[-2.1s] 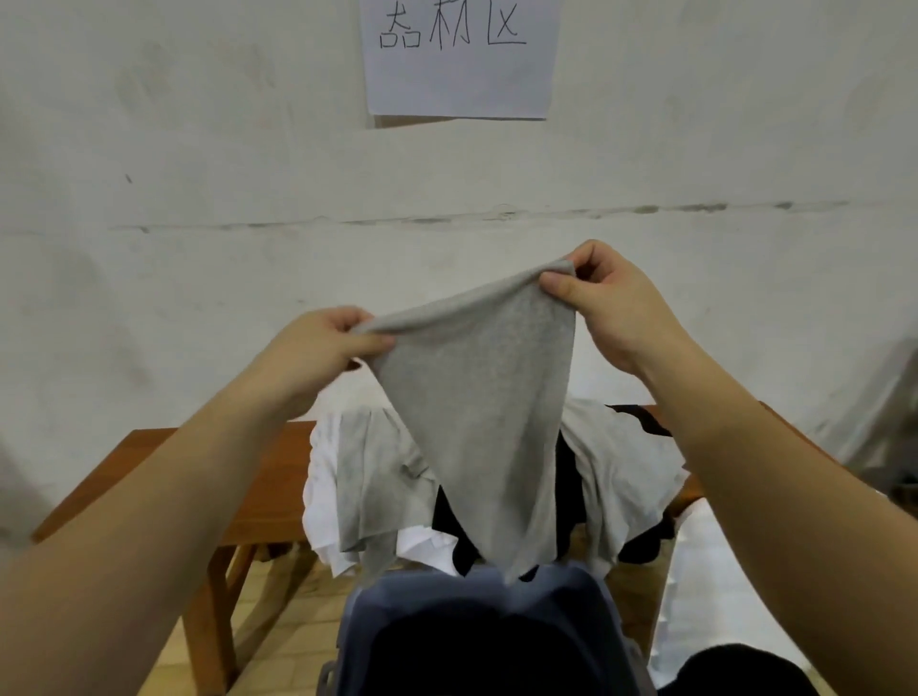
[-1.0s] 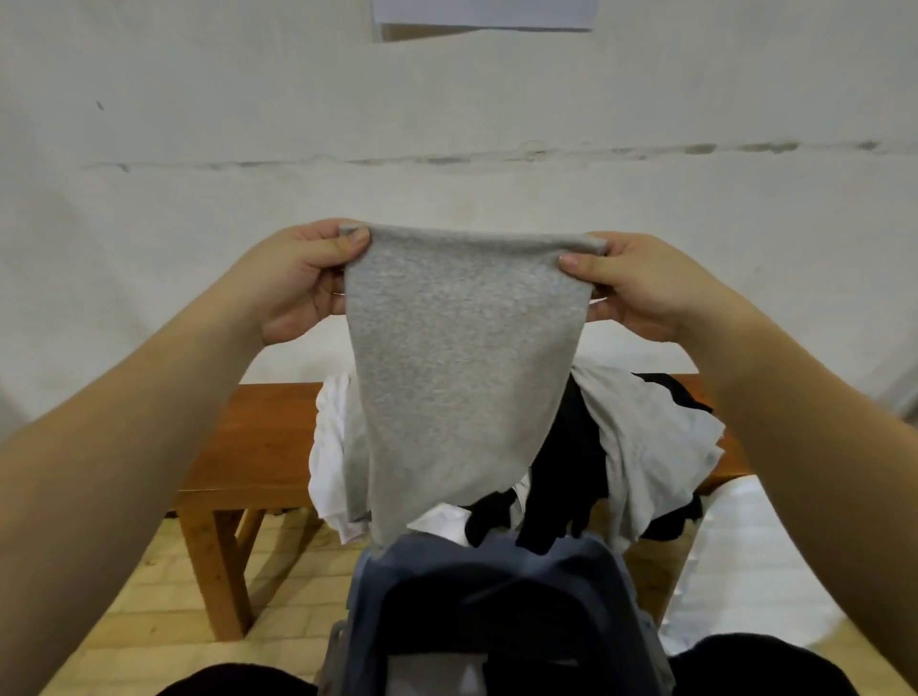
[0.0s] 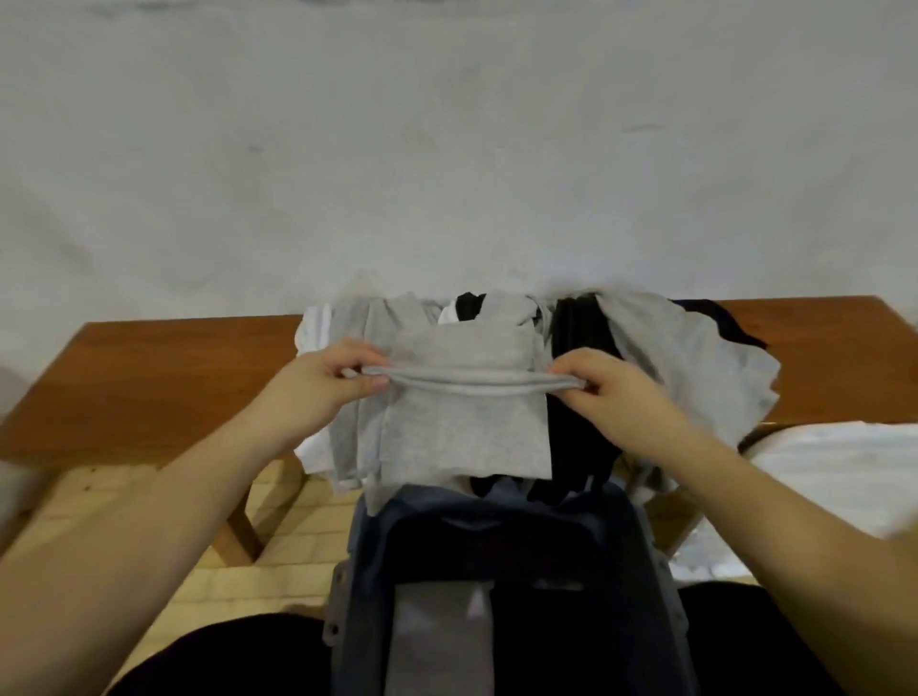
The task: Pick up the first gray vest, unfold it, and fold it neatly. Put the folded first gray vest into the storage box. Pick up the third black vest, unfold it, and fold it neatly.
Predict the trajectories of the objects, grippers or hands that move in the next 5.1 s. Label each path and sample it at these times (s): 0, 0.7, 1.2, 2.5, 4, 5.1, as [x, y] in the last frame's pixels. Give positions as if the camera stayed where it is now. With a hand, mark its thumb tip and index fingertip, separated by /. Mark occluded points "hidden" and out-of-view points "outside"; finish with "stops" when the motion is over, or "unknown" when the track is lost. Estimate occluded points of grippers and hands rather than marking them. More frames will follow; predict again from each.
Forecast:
light gray vest: [466, 399] [467, 420] [477, 457] [560, 603] [585, 653] [585, 653]
black vest: [578, 428] [578, 428] [578, 428] [578, 428] [578, 428] [604, 398]
left hand: [391, 378]/[398, 374] [418, 428]/[392, 421] [422, 429]/[415, 422] [514, 622]/[519, 619] [518, 571]/[517, 565] [566, 428]/[569, 425]
right hand: [553, 390]/[540, 386] [518, 447]/[545, 429] [533, 452]/[522, 440] [618, 608]/[609, 599] [584, 561]/[578, 569] [622, 433]/[593, 403]

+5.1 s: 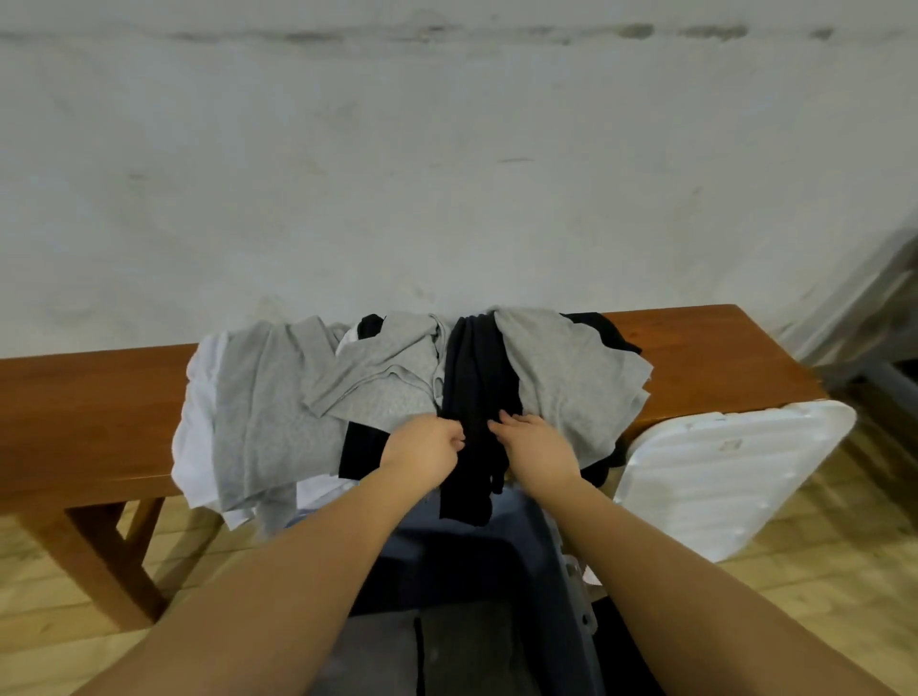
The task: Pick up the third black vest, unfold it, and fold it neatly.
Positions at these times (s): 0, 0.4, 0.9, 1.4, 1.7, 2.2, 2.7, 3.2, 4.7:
black vest: [478, 402] [459, 376] [416, 266] [338, 298] [288, 318] [263, 353] [310, 356] [256, 376] [288, 372]
left hand: [456, 436]/[462, 433] [398, 326]/[407, 343] [288, 167]/[315, 175] [205, 94]/[233, 116] [71, 7]/[123, 77] [46, 38]/outside [145, 74]/[186, 59] [92, 64]/[126, 75] [169, 77]/[180, 104]
right hand: [512, 436]/[487, 411] [516, 337]/[493, 333] [479, 163]/[470, 163] [399, 33]/[427, 65] [441, 159]/[440, 160] [349, 62]/[367, 122] [389, 194]/[405, 220] [538, 221]/[515, 249] outside

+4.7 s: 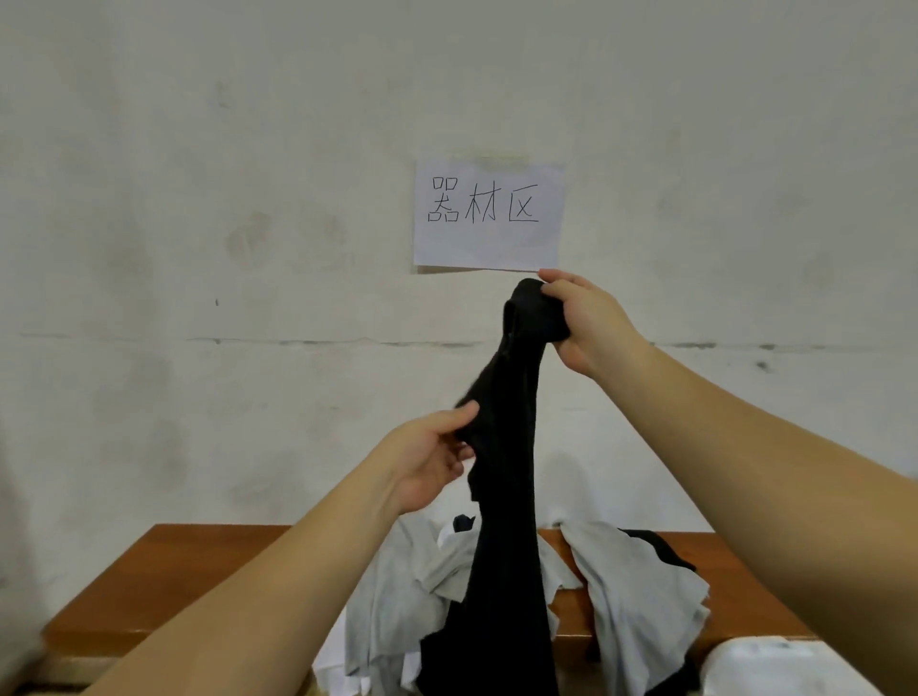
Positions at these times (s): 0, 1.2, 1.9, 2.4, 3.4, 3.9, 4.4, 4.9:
black vest: [502, 517] [482, 527] [468, 561] [464, 595] [467, 638] [462, 622] [462, 669] [496, 616]
left hand: [479, 411]/[482, 419] [386, 306]/[389, 307] [425, 329]/[430, 330] [461, 388]/[463, 387] [394, 392]/[402, 392] [450, 385]/[456, 383] [470, 540]/[464, 547] [462, 611]/[481, 603]
right hand: [542, 292]/[535, 276] [562, 318]/[556, 313] [513, 337]/[518, 359] [476, 377]/[472, 379] [545, 580]/[542, 594] [468, 538]/[451, 521] [497, 513]/[483, 505] [527, 486]/[502, 480]

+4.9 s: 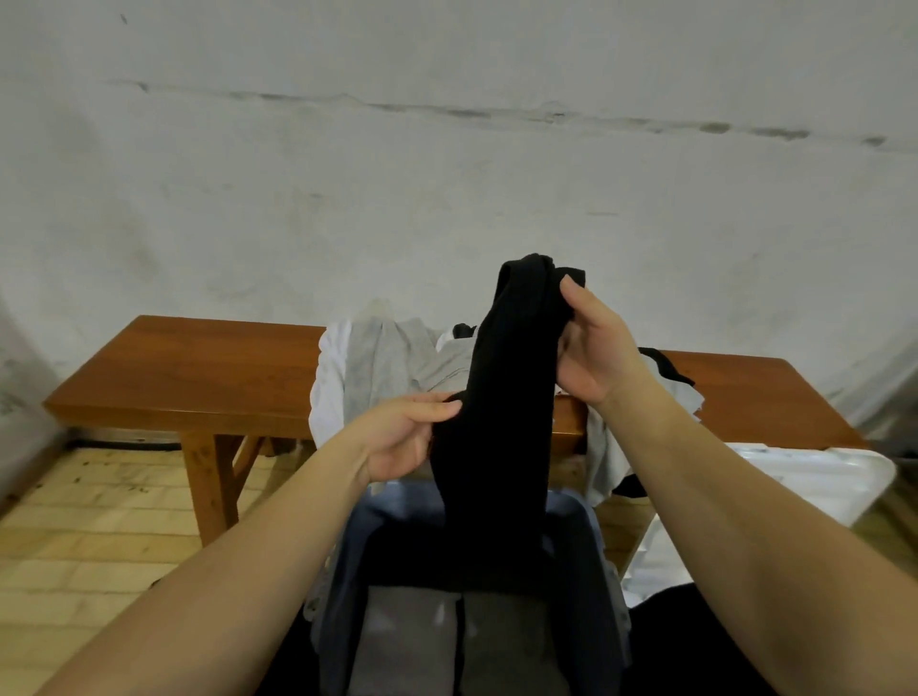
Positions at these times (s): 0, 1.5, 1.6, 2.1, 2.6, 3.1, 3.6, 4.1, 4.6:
black vest: [499, 416] [453, 393] [451, 393] [453, 410] [452, 368] [460, 342] [470, 359] [488, 347] [464, 339]
left hand: [462, 410]/[483, 404] [247, 247]/[246, 246] [237, 262]/[255, 260] [266, 292]/[280, 289] [243, 243]/[262, 252] [207, 164]/[256, 168] [513, 114]/[518, 140] [514, 125]/[496, 133] [432, 208]/[460, 250]
right hand: [554, 283]/[519, 278] [678, 288]/[671, 289] [680, 300]/[664, 298] [664, 332]/[647, 330] [676, 294]/[669, 299] [719, 198]/[697, 208] [484, 161]/[485, 140] [486, 166]/[497, 150] [476, 185]/[498, 181]

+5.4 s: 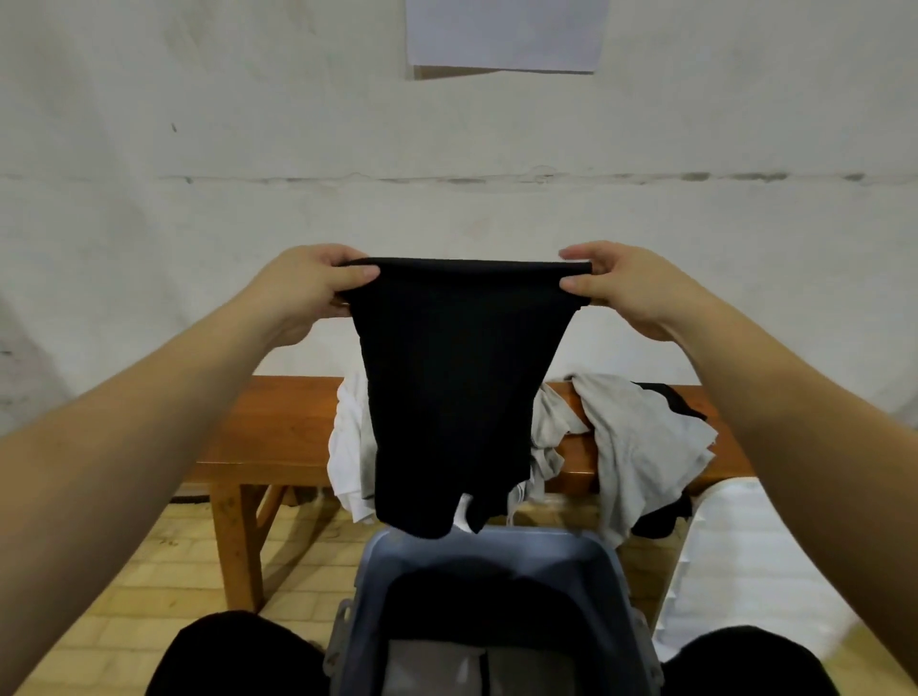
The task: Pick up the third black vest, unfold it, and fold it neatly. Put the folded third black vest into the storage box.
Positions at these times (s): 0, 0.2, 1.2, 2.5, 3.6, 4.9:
black vest: [456, 380] [452, 357] [447, 377] [463, 442] [467, 449] [458, 687]
left hand: [375, 273]/[381, 274] [371, 231]/[378, 227] [371, 267]/[373, 270] [400, 427]/[411, 422] [421, 443]/[412, 450] [411, 637]/[407, 641]
right hand: [560, 286]/[554, 265] [574, 242]/[576, 253] [572, 258]/[557, 265] [538, 431]/[524, 422] [512, 457]/[512, 457] [518, 665]/[504, 670]

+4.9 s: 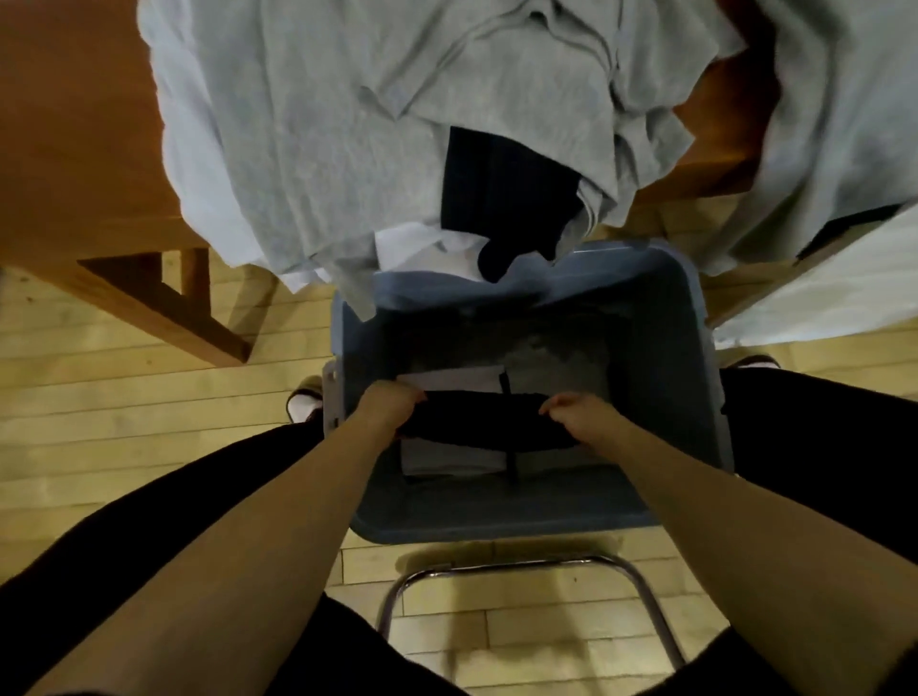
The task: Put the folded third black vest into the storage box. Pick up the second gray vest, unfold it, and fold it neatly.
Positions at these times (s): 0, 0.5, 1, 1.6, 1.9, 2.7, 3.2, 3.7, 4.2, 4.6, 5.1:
black vest: [480, 419] [454, 413] [451, 427] [475, 425] [475, 425] [475, 425] [475, 425] hidden hidden hidden hidden
light gray vest: [846, 115] [846, 115] [846, 115] [846, 115] [846, 115] [874, 28] [883, 26] outside outside hidden hidden
left hand: [421, 400]/[416, 398] [404, 428]/[410, 432] [407, 459]/[403, 459] [459, 403]/[460, 412] [513, 373]/[512, 381] [835, 246]/[837, 118] [825, 157]/[811, 150] outside unknown
right hand: [554, 411]/[536, 415] [519, 438]/[506, 436] [511, 457]/[500, 456] [535, 422]/[541, 439] [599, 393]/[593, 402] [911, 161]/[892, 98] outside/[905, 116] outside unknown

